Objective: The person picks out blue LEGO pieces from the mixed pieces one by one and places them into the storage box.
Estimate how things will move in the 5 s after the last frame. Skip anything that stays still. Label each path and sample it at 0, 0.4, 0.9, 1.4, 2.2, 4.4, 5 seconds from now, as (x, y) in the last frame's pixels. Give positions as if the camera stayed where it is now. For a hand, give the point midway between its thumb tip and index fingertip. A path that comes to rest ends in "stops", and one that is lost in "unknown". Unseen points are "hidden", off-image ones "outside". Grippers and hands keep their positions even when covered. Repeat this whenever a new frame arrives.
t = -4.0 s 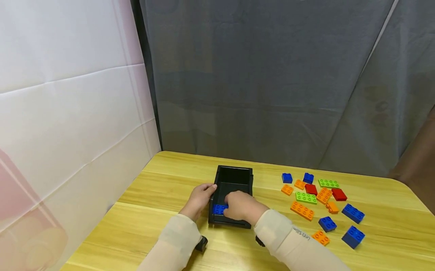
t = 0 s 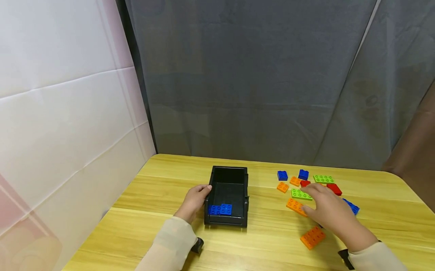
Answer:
right hand: (290, 199) (296, 201) (304, 206) (312, 211) (323, 218) unknown

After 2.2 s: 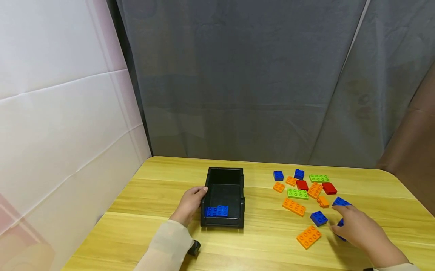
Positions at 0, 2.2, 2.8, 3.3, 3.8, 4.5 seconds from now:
tall blue square LEGO brick: (341, 230) hidden hidden (344, 230) (340, 226) (322, 218)

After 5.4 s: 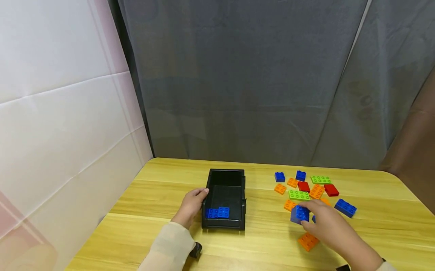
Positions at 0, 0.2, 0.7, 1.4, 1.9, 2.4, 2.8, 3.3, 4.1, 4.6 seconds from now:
tall blue square LEGO brick: (300, 215) (297, 215) (288, 216) (276, 216) (257, 211) (245, 211) (238, 211) (235, 209) (233, 210) (230, 210)
right hand: (288, 213) (286, 213) (276, 216) (264, 216) (246, 211) (234, 210) (228, 209) (224, 209) stops

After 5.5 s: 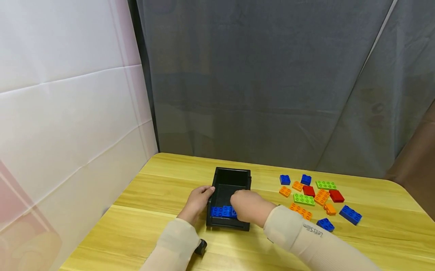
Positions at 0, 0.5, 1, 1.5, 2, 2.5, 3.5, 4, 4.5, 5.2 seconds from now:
right hand: (229, 212) (229, 214) (229, 216) (229, 216) (228, 216) (227, 214) (226, 204) (239, 201) (247, 200) (260, 200)

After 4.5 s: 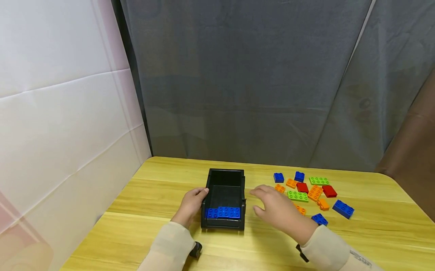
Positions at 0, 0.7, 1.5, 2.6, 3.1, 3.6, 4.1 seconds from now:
right hand: (241, 200) (254, 199) (275, 198) (296, 204) (300, 213) (301, 216) (301, 217)

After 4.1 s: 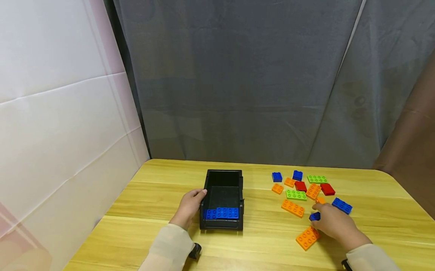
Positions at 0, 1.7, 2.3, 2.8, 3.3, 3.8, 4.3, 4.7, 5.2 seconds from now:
short blue square LEGO brick: (315, 218) (316, 217) (314, 213) (308, 210) (305, 209) (301, 207) (294, 206) (287, 205) (280, 202)
right hand: (300, 216) (303, 216) (300, 212) (294, 208) (291, 207) (287, 206) (281, 205) (274, 205) (267, 202)

